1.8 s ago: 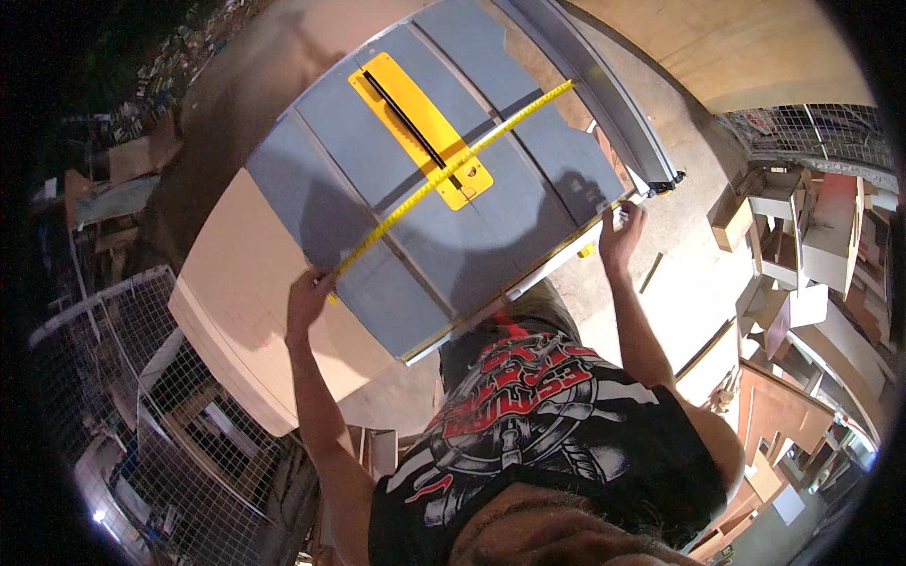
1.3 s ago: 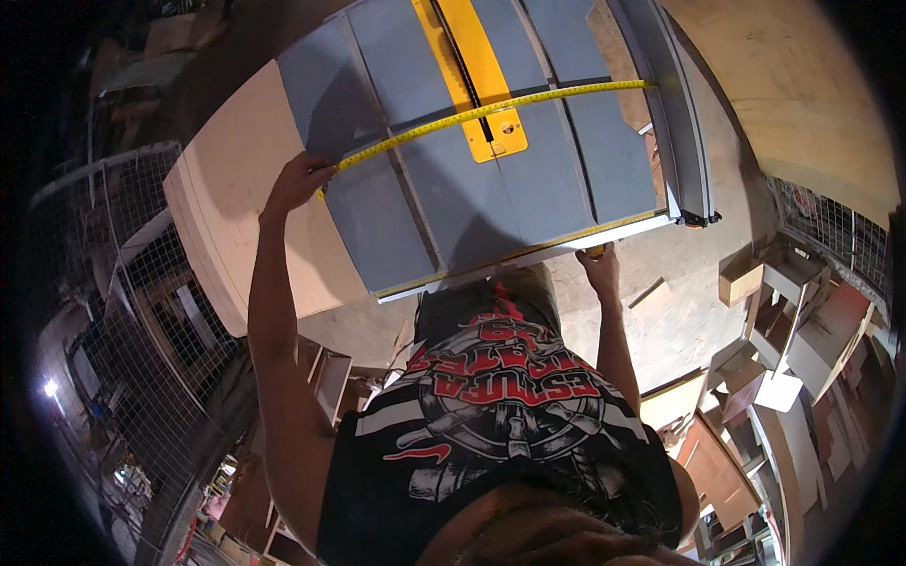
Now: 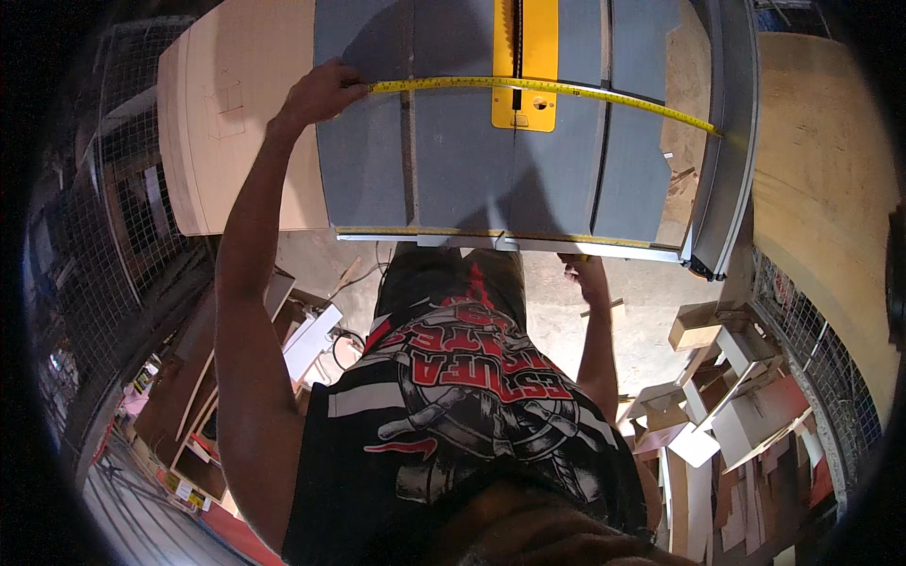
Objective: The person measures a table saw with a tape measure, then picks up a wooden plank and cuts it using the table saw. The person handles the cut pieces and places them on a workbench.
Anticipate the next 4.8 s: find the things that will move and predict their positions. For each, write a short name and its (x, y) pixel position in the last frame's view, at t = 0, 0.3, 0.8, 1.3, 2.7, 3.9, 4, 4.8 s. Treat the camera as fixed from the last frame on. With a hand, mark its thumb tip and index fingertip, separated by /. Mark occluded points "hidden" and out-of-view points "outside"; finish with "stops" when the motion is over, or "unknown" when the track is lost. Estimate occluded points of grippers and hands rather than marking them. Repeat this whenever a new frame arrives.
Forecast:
yellow tape measure: (354, 88) (368, 85) (370, 87) (378, 84) (400, 84) (393, 88) stops
gray metal rip fence: (735, 134) (744, 138) (736, 149) (740, 143) (750, 137) (753, 149) (754, 149) (759, 154)
left hand: (364, 88)/(360, 83) (372, 87)/(368, 81) (377, 86)/(370, 82) (384, 83)/(377, 76) (408, 80)/(400, 79) (404, 86)/(397, 78) stops
right hand: (559, 252)/(562, 249) (566, 263)/(558, 252) (547, 254)/(548, 248) (551, 246)/(555, 249) (562, 270)/(566, 262) (563, 291)/(568, 296) (565, 294)/(567, 296) (571, 299)/(567, 298)

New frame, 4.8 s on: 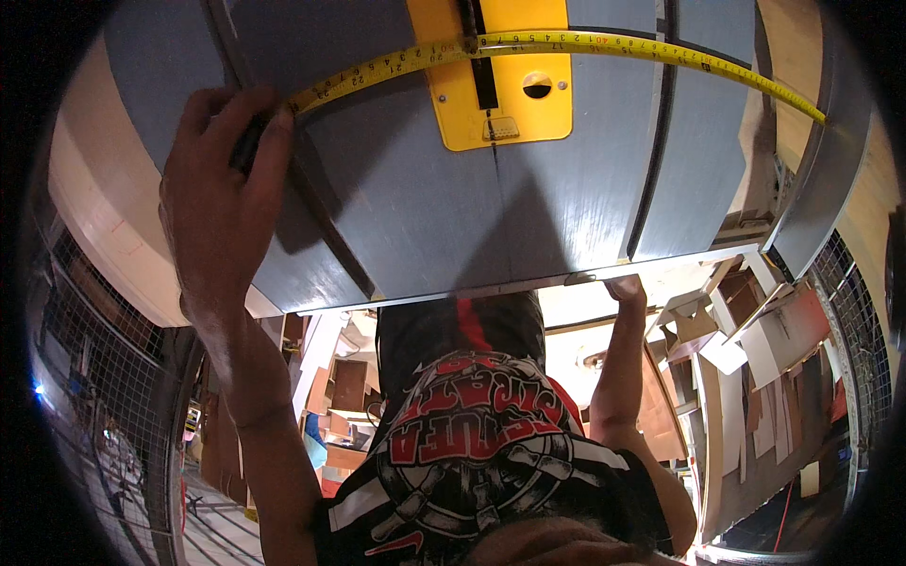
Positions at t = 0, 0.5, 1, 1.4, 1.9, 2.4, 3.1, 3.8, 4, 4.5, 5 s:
right hand: (604, 274)/(599, 270) (600, 269)/(597, 260) (593, 268)/(593, 264) (593, 267)/(591, 263) (591, 263)/(593, 263) (598, 266)/(595, 266) (604, 271)/(595, 259) (602, 270)/(597, 264) (602, 267)/(600, 263) (583, 264)/(585, 259) (577, 257)/(578, 255)

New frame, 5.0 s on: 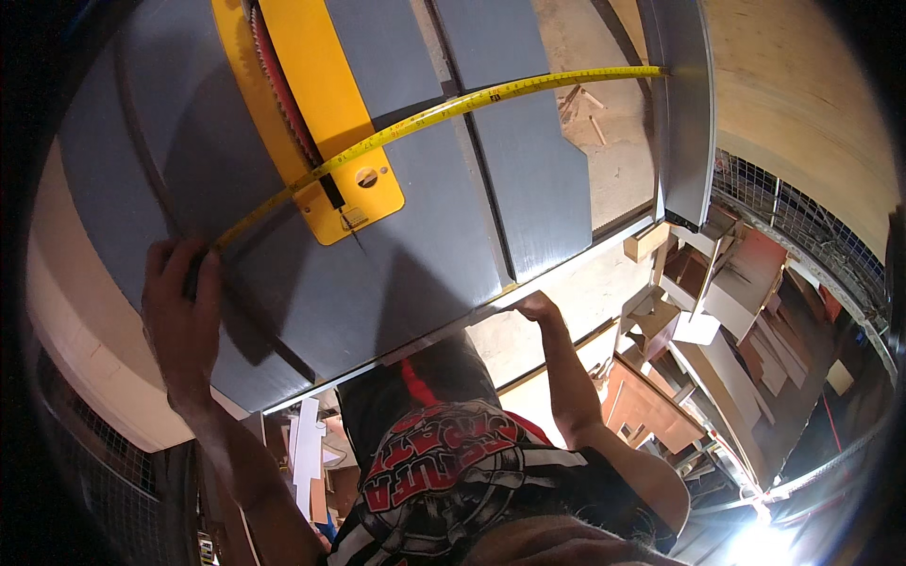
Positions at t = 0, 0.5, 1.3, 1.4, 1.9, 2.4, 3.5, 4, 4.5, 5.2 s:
right hand: (494, 301)/(496, 299) (502, 303)/(502, 298) (518, 303)/(516, 300) (519, 305)/(516, 300) (525, 303)/(519, 298) (526, 301)/(516, 293) (514, 303)/(513, 301) (515, 302)/(518, 304) (507, 307)/(497, 284) (525, 199)/(512, 179)

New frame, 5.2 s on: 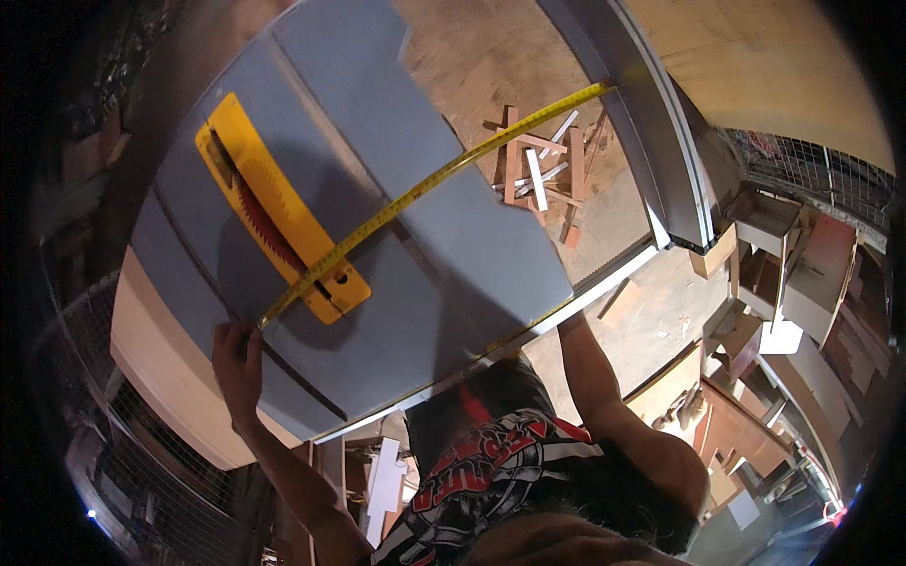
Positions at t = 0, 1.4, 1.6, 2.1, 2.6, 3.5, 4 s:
yellow tape measure: (252, 335) (325, 420) (343, 480) (431, 502) (435, 530) outside hidden
left hand: (255, 334)/(250, 328) (336, 428)/(326, 412) (351, 484)/(333, 468) (408, 506)/(416, 499) (431, 536)/(430, 529) outside outside
right hand: (532, 251)/(524, 231) (494, 253)/(496, 253) (434, 281)/(439, 277) (344, 397)/(349, 388) (326, 430)/(329, 424) (359, 477)/(364, 470) (366, 472)/(372, 466)

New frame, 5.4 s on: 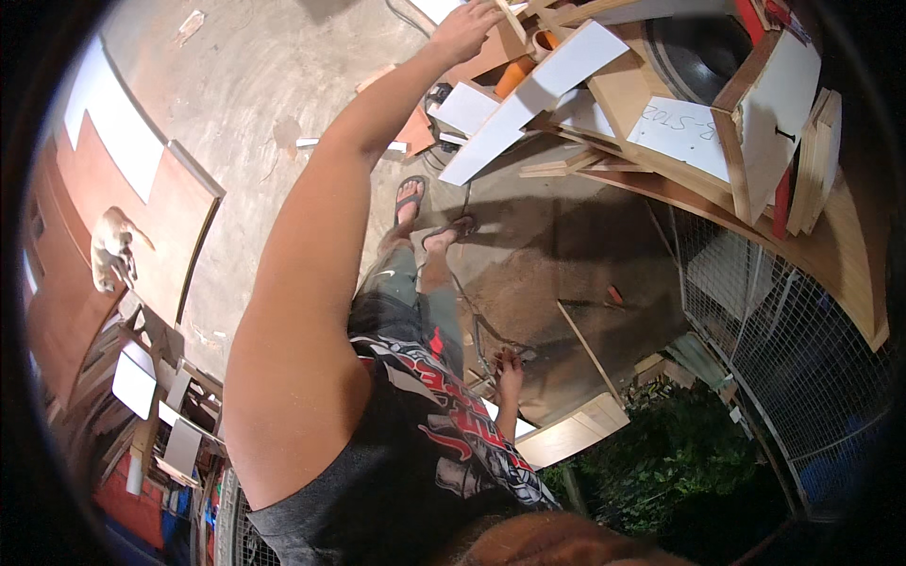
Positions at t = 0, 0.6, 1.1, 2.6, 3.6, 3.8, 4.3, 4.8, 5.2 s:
long narrow white plank: (531, 99) (531, 99) (531, 99) (531, 99) (531, 99) (531, 99) (531, 99) (501, 84) (510, 96)
left hand: (490, 32)/(504, 13) (340, 294)/(333, 290) (314, 202)/(311, 195) (286, 259)/(287, 246) (290, 265)/(288, 249) (292, 247)/(290, 233) (467, 183)/(469, 183) (535, 177)/(528, 153) (573, 75)/(535, 36)
right hand: (506, 353)/(502, 352) (515, 287)/(512, 287) (496, 238)/(491, 243) (372, 360)/(367, 361) (365, 358)/(361, 356) (383, 347)/(379, 342) (409, 354)/(402, 348) (420, 365)/(415, 360) (455, 378)/(451, 374)

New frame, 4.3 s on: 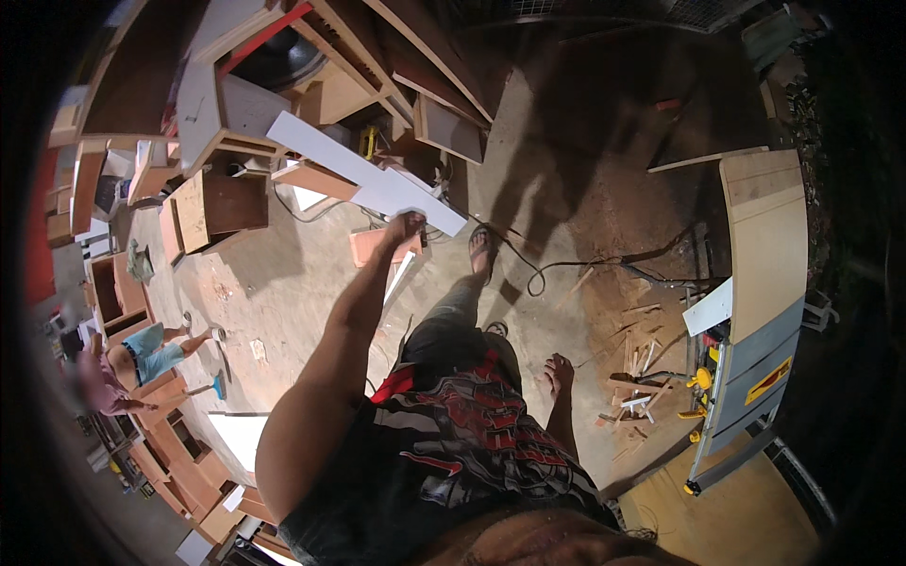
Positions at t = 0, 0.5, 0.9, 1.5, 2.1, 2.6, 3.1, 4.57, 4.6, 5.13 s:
long narrow white plank: (362, 173) (355, 169) (364, 165) (380, 168) (386, 151) (404, 166) stops
left hand: (419, 223)/(422, 220) (430, 165)/(414, 164) (336, 127)/(305, 153) (391, 146)/(347, 160) (379, 115)/(349, 126) (478, 350)/(477, 355) (450, 398)/(449, 392) (334, 441)/(340, 438) (327, 442)/(332, 439) (253, 427)/(257, 424)
right hand: (555, 353)/(553, 355) (563, 351)/(563, 352) (602, 328)/(603, 329) (605, 306)/(606, 305) (611, 247)/(612, 251) (580, 233)/(581, 231) (459, 281)/(464, 279) (269, 378)/(272, 374) (267, 378)/(271, 374) (254, 357)/(261, 356)

